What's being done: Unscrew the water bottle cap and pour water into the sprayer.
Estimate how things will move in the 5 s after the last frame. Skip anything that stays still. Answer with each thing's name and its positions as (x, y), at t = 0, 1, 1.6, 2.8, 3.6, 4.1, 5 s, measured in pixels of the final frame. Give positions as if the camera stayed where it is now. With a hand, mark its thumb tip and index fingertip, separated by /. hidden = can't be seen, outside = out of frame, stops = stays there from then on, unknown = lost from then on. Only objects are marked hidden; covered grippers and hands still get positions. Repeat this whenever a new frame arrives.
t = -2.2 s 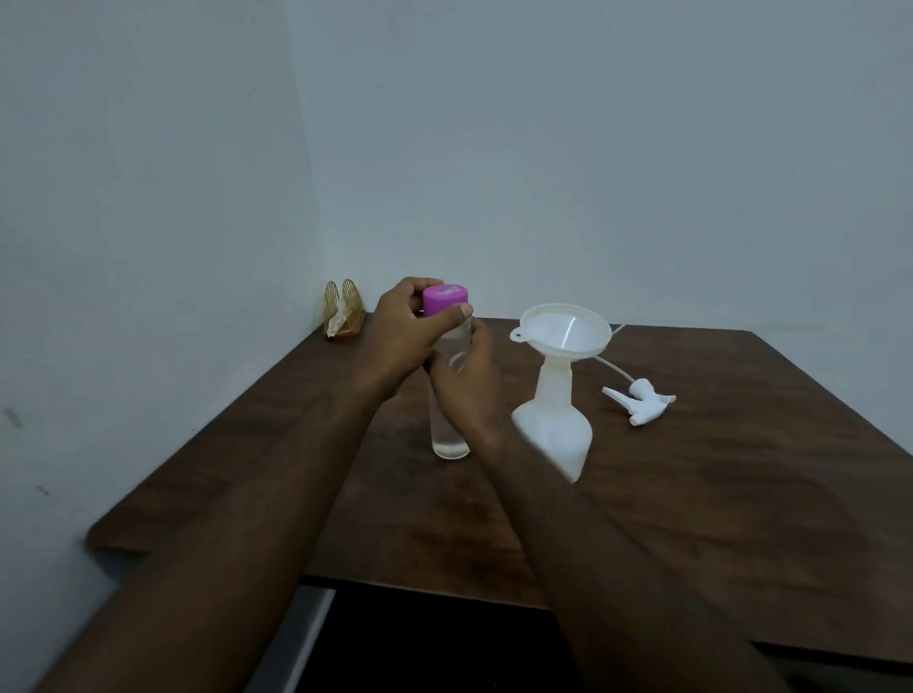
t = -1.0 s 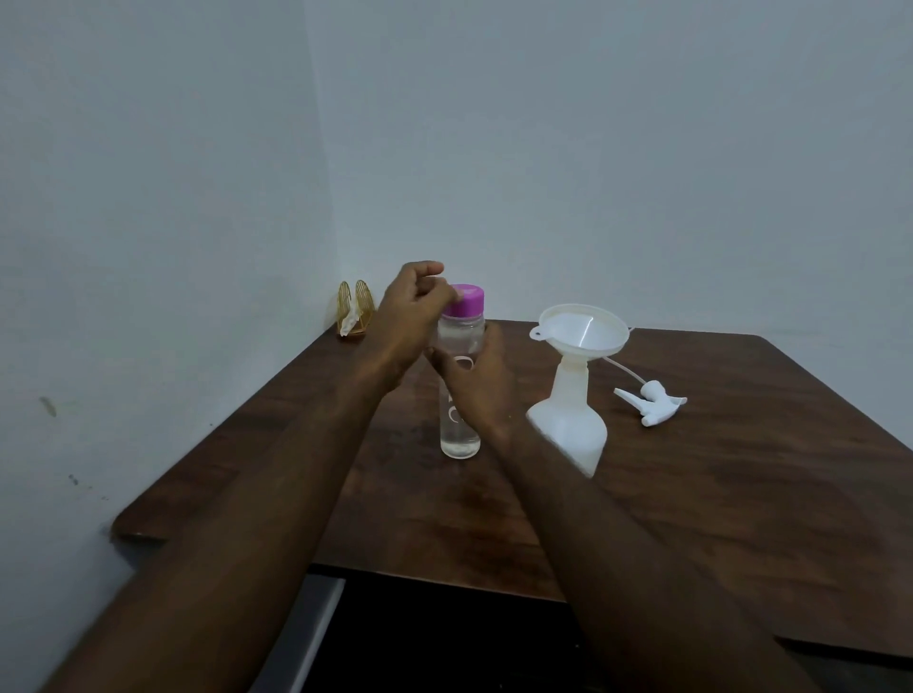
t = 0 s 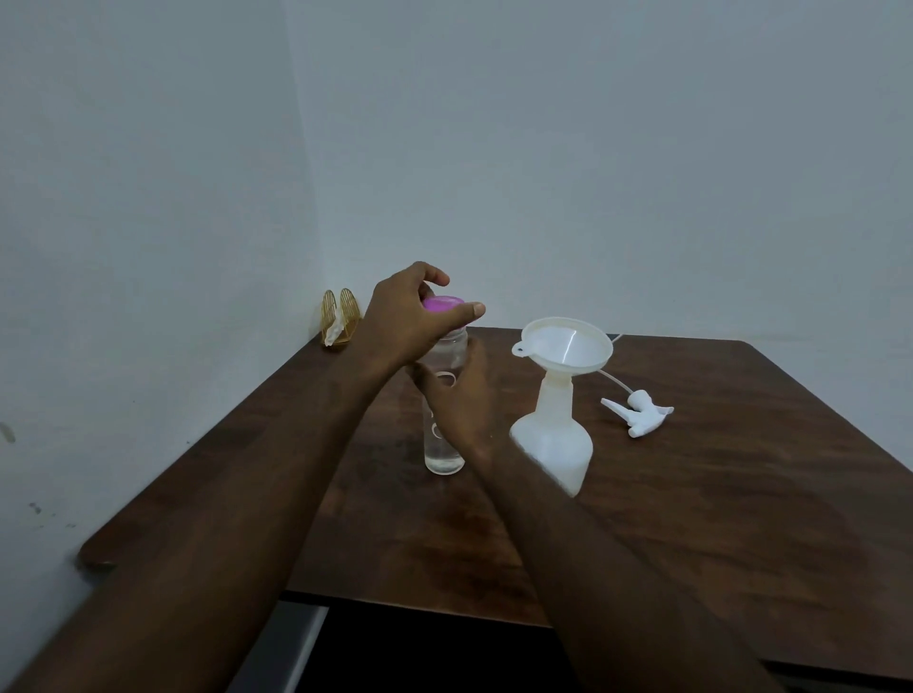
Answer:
clear water bottle: (445, 394) (443, 391) (442, 390) (442, 388) (439, 434) (662, 427) (699, 383)
purple bottle cap: (444, 307) (443, 287) (421, 271) (382, 413) stops
left hand: (479, 303)/(447, 282) (456, 256)/(440, 274) (419, 245)/(414, 248) (407, 416)/(384, 397) (416, 328)/(416, 330) (527, 317)/(522, 359) (539, 337)/(537, 328)
right hand: (413, 357)/(451, 335) (407, 360)/(449, 334) (409, 362)/(448, 332) (412, 370)/(441, 344) (409, 402)/(435, 378) (622, 391)/(638, 363) (651, 387)/(662, 355)

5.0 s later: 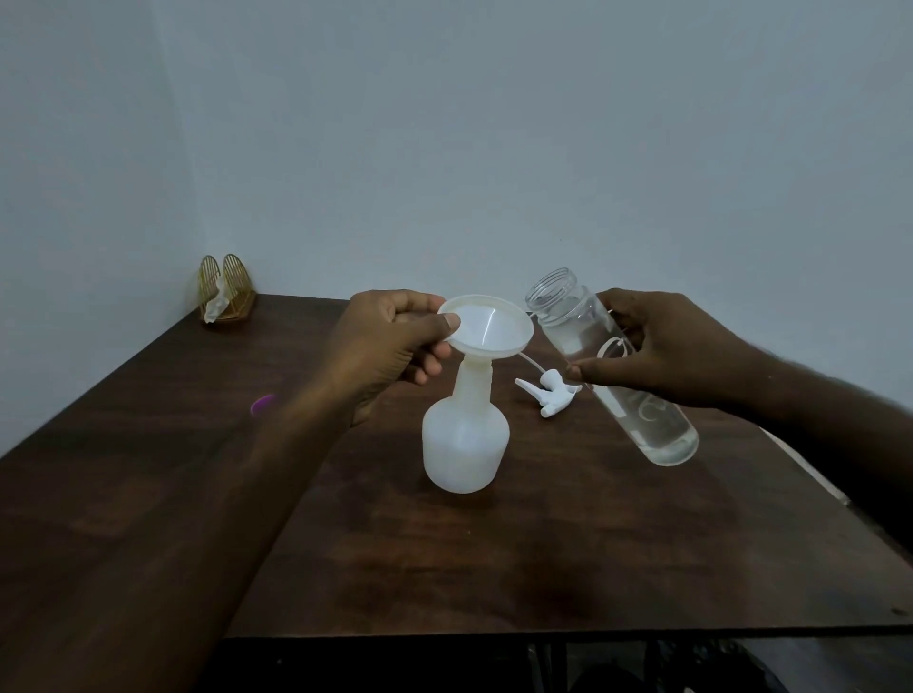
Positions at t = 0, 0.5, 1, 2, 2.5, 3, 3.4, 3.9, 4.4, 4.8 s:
clear water bottle: (613, 367) (610, 358) (617, 352) (620, 348) (625, 346) stops
right hand: (567, 372)/(578, 339) (564, 367)/(581, 335) (571, 364)/(579, 330) (572, 362)/(566, 322) (574, 361)/(571, 324) (574, 362)/(571, 321) (575, 367)/(588, 327) (574, 364)/(580, 325) (576, 361)/(575, 319) (576, 362)/(567, 310)

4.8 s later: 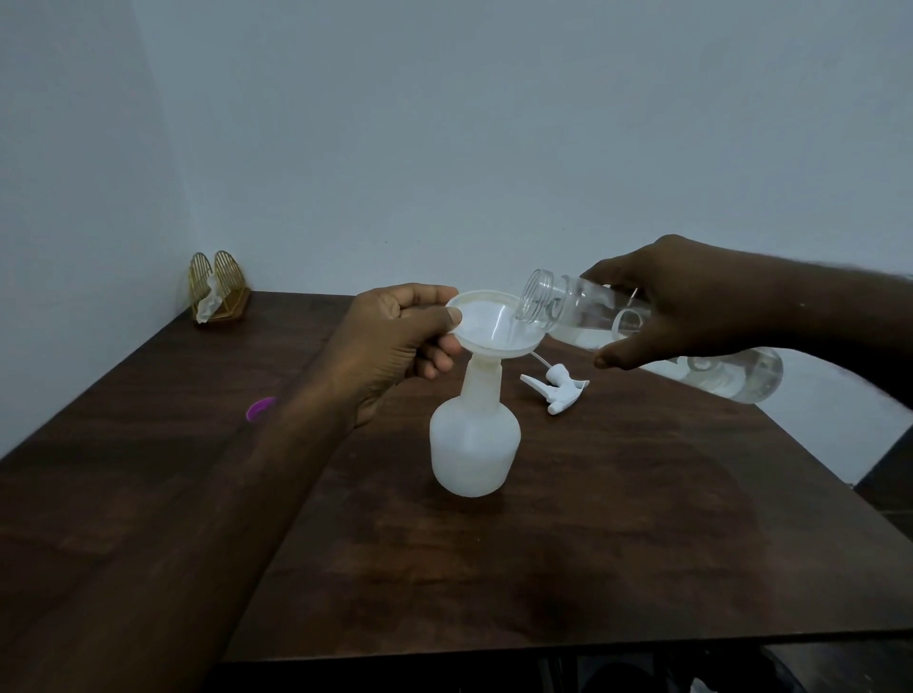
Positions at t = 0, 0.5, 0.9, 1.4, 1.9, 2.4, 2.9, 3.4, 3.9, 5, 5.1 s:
clear water bottle: (649, 337) (652, 335) (653, 333) (655, 329) (655, 328) (657, 327) (657, 323) stops
right hand: (591, 359)/(580, 303) (594, 355)/(582, 302) (594, 357)/(588, 307) (595, 353)/(582, 304) (595, 352)/(583, 306) (595, 351)/(577, 302) (595, 348)/(575, 295) (596, 346)/(580, 299) (596, 346)/(575, 294) (595, 347)/(569, 286) (596, 345)/(570, 285)

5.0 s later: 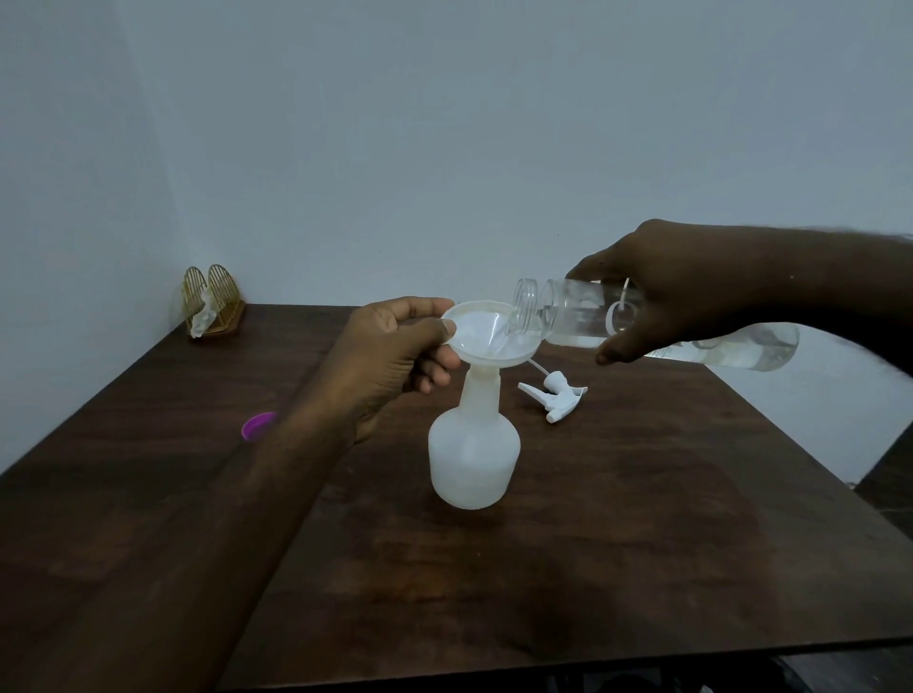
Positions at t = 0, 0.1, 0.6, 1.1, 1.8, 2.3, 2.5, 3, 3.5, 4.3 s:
right hand: (591, 357)/(563, 295) (592, 354)/(564, 295) (591, 354)/(561, 293) (593, 354)/(565, 296) (594, 351)/(562, 293) (590, 352)/(556, 291) (590, 352)/(556, 291) (592, 350)/(556, 286) (593, 349)/(554, 284) (592, 347)/(551, 279)

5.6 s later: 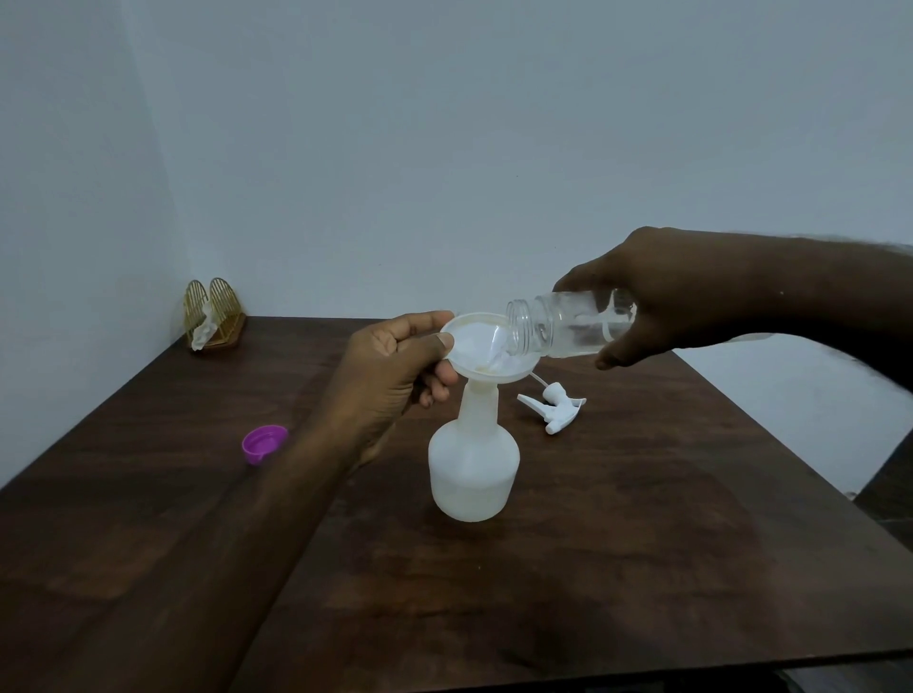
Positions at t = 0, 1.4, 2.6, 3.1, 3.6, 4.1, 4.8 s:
clear water bottle: (641, 317) (615, 294) (595, 245) (607, 247) (613, 222) (606, 231) (619, 212)
right hand: (590, 359)/(545, 293) (585, 337)/(532, 278) (561, 292)/(508, 247) (575, 296)/(536, 259) (585, 281)/(543, 251) (594, 267)/(538, 249) (600, 262)/(545, 249)

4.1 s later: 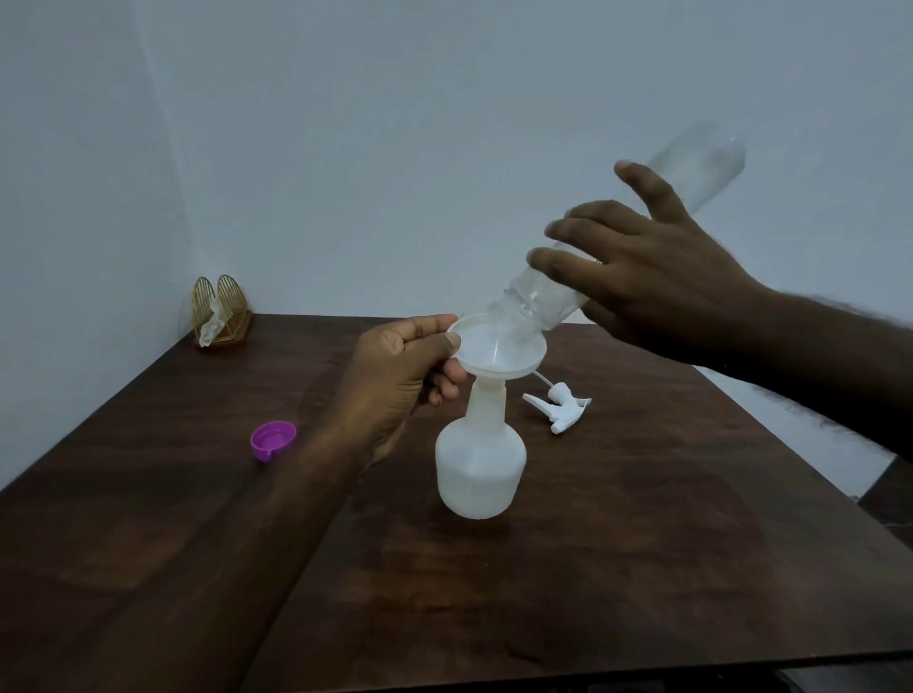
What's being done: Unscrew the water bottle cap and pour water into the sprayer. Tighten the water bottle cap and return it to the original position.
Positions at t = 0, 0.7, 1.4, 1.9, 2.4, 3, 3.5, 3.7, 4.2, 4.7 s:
clear water bottle: (618, 231) (631, 213) (605, 331) (493, 443) (289, 443) (237, 422) (244, 419) (243, 419) (239, 410) (271, 424)
purple bottle cap: (272, 440) (272, 440) (272, 440) (272, 440) (272, 440) (272, 440) (292, 436) (302, 413) (258, 348) (285, 368)
left hand: (451, 336)/(460, 320) (451, 338)/(458, 322) (437, 322)/(448, 327) (397, 390)/(412, 394) (256, 444)/(286, 442) (279, 457)/(244, 406) (282, 478)/(249, 424) (278, 479)/(246, 426) (278, 472)/(235, 418) (294, 467)/(251, 404)
right hand: (605, 267)/(550, 249) (611, 262)/(557, 249) (557, 350)/(589, 290) (457, 462)/(478, 372) (238, 457)/(290, 390) (288, 445)/(313, 413) (265, 455)/(275, 425) (269, 434)/(310, 388) (229, 378)/(266, 314) (293, 397)/(233, 351)

